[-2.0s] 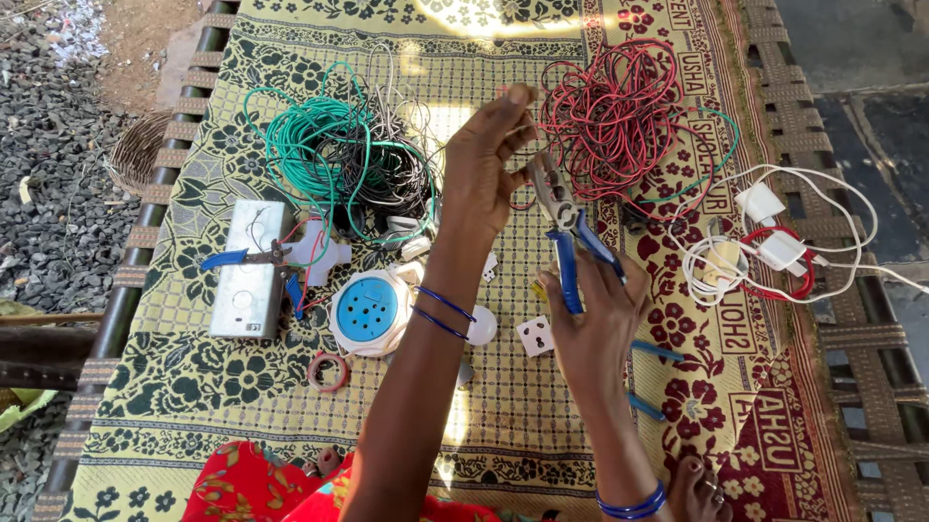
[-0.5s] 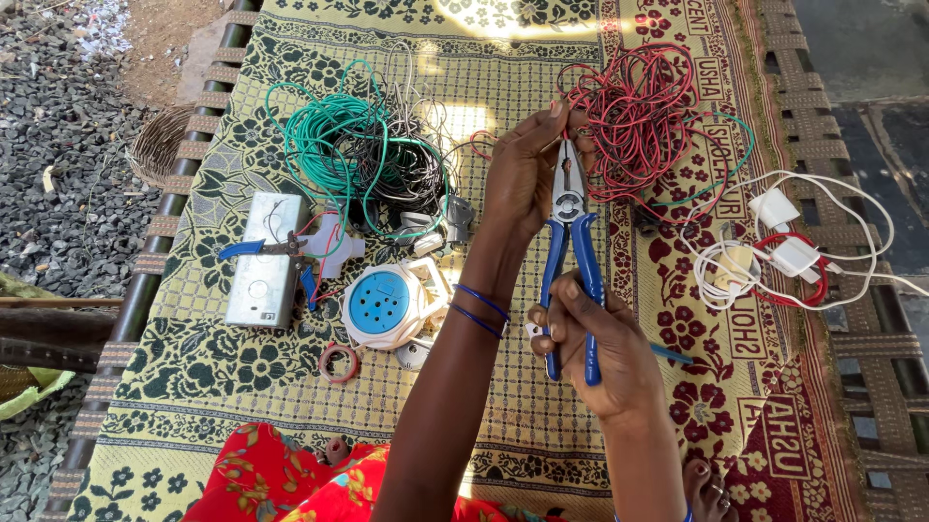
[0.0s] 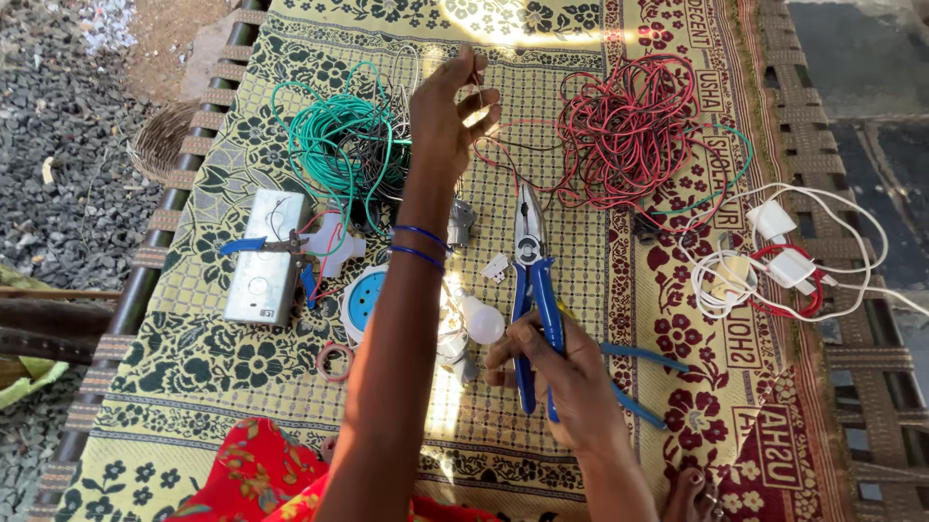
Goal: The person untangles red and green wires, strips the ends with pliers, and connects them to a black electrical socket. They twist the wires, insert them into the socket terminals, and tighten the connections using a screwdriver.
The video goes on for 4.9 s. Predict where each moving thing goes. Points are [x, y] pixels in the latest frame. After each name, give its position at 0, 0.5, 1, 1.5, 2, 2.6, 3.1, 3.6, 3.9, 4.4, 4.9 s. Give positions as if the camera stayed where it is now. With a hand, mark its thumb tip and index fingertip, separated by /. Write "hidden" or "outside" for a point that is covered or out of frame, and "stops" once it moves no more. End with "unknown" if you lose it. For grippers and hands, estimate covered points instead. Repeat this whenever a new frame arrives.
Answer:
blue-handled pliers: [531, 268] [605, 291] [613, 296] stops
black round bulb socket: [460, 222] [460, 222] [460, 222] [460, 222] [460, 222] [460, 222] [460, 222] [455, 219] [453, 217] [543, 171] [567, 167]
red wire: [496, 138] [550, 142] [575, 181] [590, 134] [548, 173] [567, 224] [543, 227] [561, 274] [565, 272] [584, 240] [597, 212]
left hand: [475, 59]/[494, 68] [546, 119]/[551, 142] [578, 158]/[571, 187] [597, 131]/[587, 126] [550, 152]/[549, 158] [554, 209]/[549, 212] [534, 197]/[536, 205] [479, 232]/[456, 203] [467, 231]/[455, 209] [561, 205]/[534, 147] [581, 206]/[554, 143]
right hand: [531, 321]/[522, 319] [586, 319]/[599, 332] [583, 188]/[582, 175] [604, 115]/[616, 120] [555, 171]/[559, 163] [577, 220]/[580, 215] [555, 228]/[555, 227] [581, 230]/[582, 225] [576, 230]/[578, 227] [598, 216]/[602, 206] [608, 218]/[614, 210]

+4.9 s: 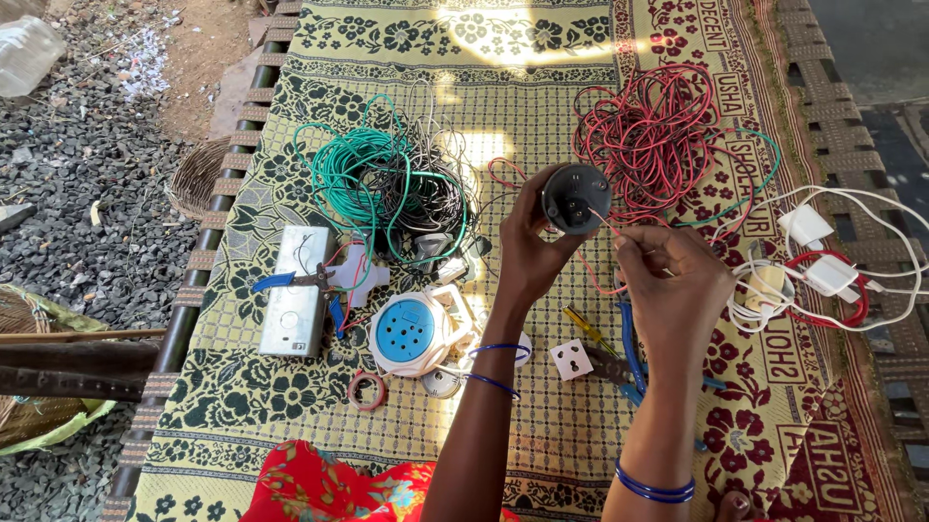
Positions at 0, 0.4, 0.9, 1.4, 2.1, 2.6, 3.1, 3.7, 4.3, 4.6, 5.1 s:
black round bulb socket: [576, 199] [599, 204] [611, 204] [619, 209] [627, 207] [631, 209] [638, 211] [624, 204] [622, 200] [630, 206] [621, 204]
red wire: [613, 235] [625, 239] [637, 241] [642, 243] [647, 243] [647, 244] [646, 245] [631, 238] [640, 232] [642, 236] [625, 243]
left hand: [596, 227]/[565, 167] [618, 236]/[586, 171] [623, 241]/[589, 187] [619, 246]/[602, 185] [627, 243]/[607, 183] [629, 241]/[616, 181] [626, 241]/[624, 185] [623, 233]/[608, 177] stops
right hand: [624, 240]/[629, 232] [636, 245]/[643, 239] [650, 249]/[656, 242] [655, 251]/[661, 246] [657, 252]/[662, 249] [656, 251]/[658, 246] [655, 239]/[661, 255] [641, 233]/[656, 244] [647, 239]/[655, 232] [649, 245]/[652, 241] [642, 248]/[640, 242]

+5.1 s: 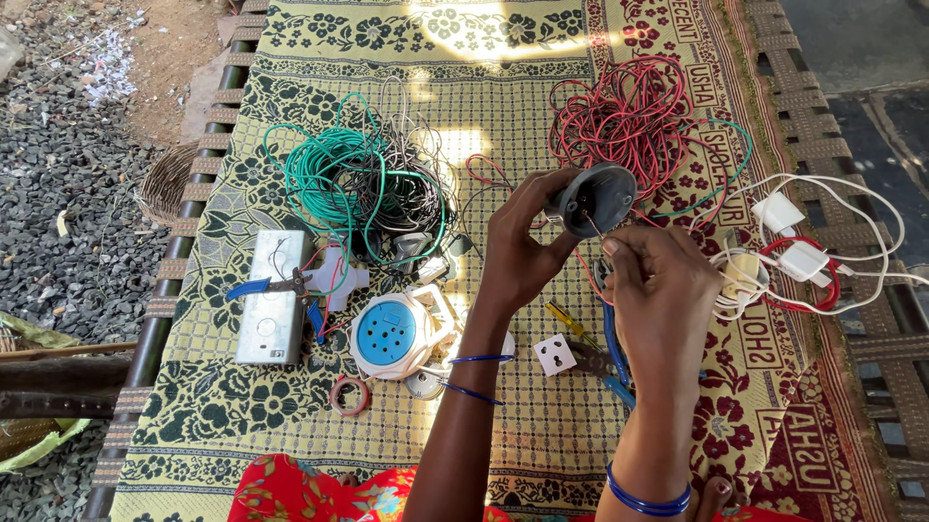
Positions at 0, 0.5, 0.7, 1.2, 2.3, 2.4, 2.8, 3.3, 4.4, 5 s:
black round bulb socket: [595, 200] [541, 237] [537, 266] [551, 254] stops
red wire: [601, 239] [600, 230] [605, 228] [605, 217] [602, 219] [601, 219] [607, 219] [603, 221] stops
left hand: [593, 229]/[581, 172] [552, 258]/[536, 202] [543, 285]/[531, 240] [578, 231]/[583, 204] [586, 206]/[589, 213] [586, 207]/[593, 209] [580, 203]/[600, 203] [588, 202]/[591, 201] [583, 198]/[589, 201] [580, 189]/[585, 191]
right hand: [617, 244]/[616, 238] [612, 236]/[612, 226] [616, 233]/[615, 226] [620, 227]/[617, 224] [609, 232]/[617, 217] [610, 230]/[615, 218] [621, 229]/[619, 222] [618, 225]/[621, 221] [610, 227]/[609, 223] [616, 220]/[622, 213]

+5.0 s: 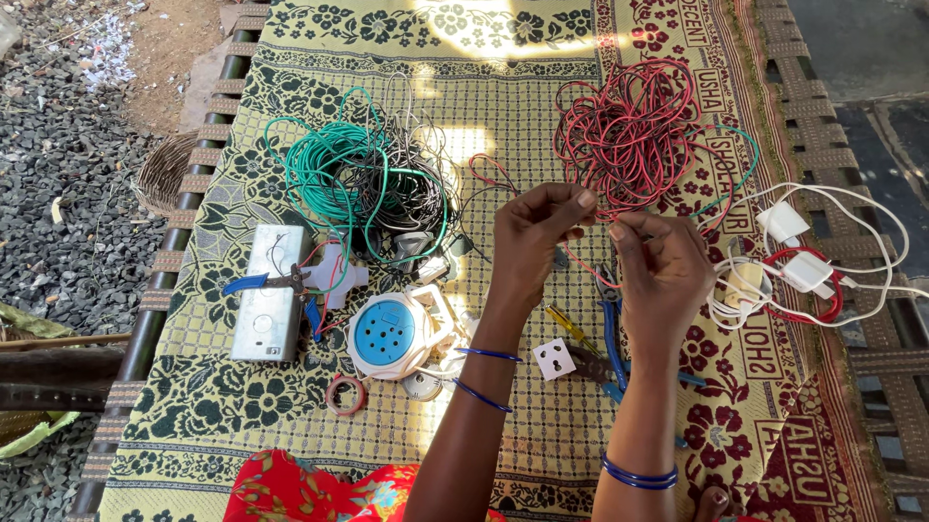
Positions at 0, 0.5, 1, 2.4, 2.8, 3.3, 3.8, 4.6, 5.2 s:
black round bulb socket: [559, 258] [559, 258] [561, 232] [589, 163] [596, 168] [607, 179] [602, 178] [605, 181] [595, 180]
red wire: [604, 222] [705, 246] [707, 232] [621, 235] [626, 238] [626, 233] [605, 233] [604, 228] [602, 256]
left hand: [586, 195]/[590, 197] [556, 242]/[537, 215] [568, 273]/[540, 228] [601, 214]/[559, 176] [602, 220]/[566, 178] [601, 227]/[578, 176] stops
right hand: [620, 227]/[627, 221] [725, 230]/[727, 225] [718, 223]/[726, 218] [641, 246]/[648, 238] [645, 244]/[649, 239] [640, 238]/[646, 233] [620, 239]/[628, 229] [614, 234]/[615, 220] [622, 234]/[602, 210]

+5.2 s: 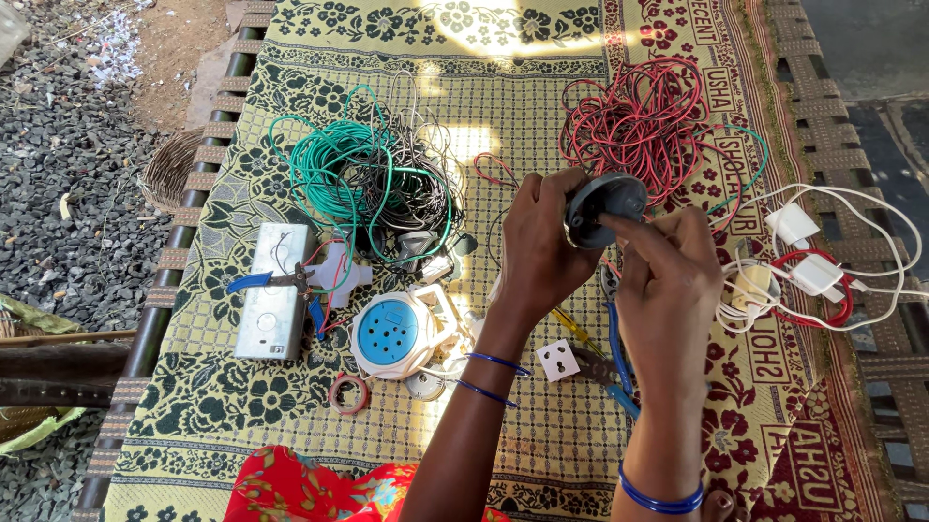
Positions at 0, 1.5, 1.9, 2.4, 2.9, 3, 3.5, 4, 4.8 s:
black round bulb socket: [604, 209] [570, 198] [488, 172] [424, 179] [445, 204] [450, 208] [491, 226] [488, 261] [444, 280]
red wire: [610, 261] [604, 240] [500, 231] [394, 242] [374, 250] [373, 251] [488, 272] [527, 297] [527, 297]
thin black wire: hidden hidden [557, 203] [557, 203] [506, 184] [537, 199] [700, 92] [672, 182] [559, 203]
left hand: [605, 225]/[583, 175] [599, 219]/[546, 167] [527, 193]/[468, 144] [467, 195]/[411, 143] [484, 221]/[445, 166] [486, 225]/[452, 170] [516, 242]/[482, 198] [497, 271]/[469, 230] [581, 195]/[597, 182]
right hand: [630, 239]/[610, 214] [603, 235]/[617, 215] [668, 221]/[670, 217] [536, 289]/[537, 267] [512, 192]/[516, 181] [494, 208]/[508, 204] [714, 113]/[703, 124] [674, 189]/[661, 194] [579, 231]/[573, 230]

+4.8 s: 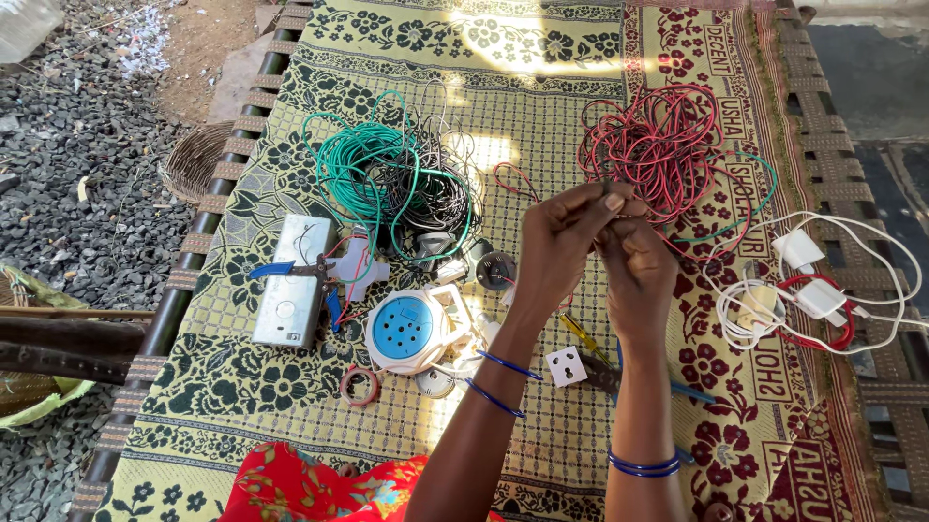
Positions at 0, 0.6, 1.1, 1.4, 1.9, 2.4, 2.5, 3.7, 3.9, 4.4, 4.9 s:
blue-handled pliers: [620, 352] [620, 352] [620, 352] [620, 352] [620, 352] [620, 352] [620, 352] [672, 259] [641, 249] [643, 236] [637, 244]
thin black wire: [610, 196] [594, 206] [589, 207] [589, 214] [581, 215] [621, 224] [607, 210] [566, 173] [571, 172] [581, 205] [574, 210]
left hand: [610, 199]/[625, 188] [590, 178]/[606, 168] [572, 161]/[593, 153] [501, 128]/[523, 118] [572, 178]/[574, 176] [618, 191]/[628, 184] [596, 179]/[611, 172] [548, 173]/[553, 158] [549, 173]/[555, 161] [563, 201]/[574, 190] [560, 203]/[560, 203]
right hand: [604, 234]/[598, 232] [596, 234]/[587, 221] [589, 234]/[586, 222] [592, 239]/[589, 227] [590, 240]/[588, 227] [612, 225]/[608, 220] [612, 230]/[610, 224] [630, 283]/[647, 283] [616, 271]/[626, 268] [641, 258]/[647, 258] [639, 261]/[644, 259]

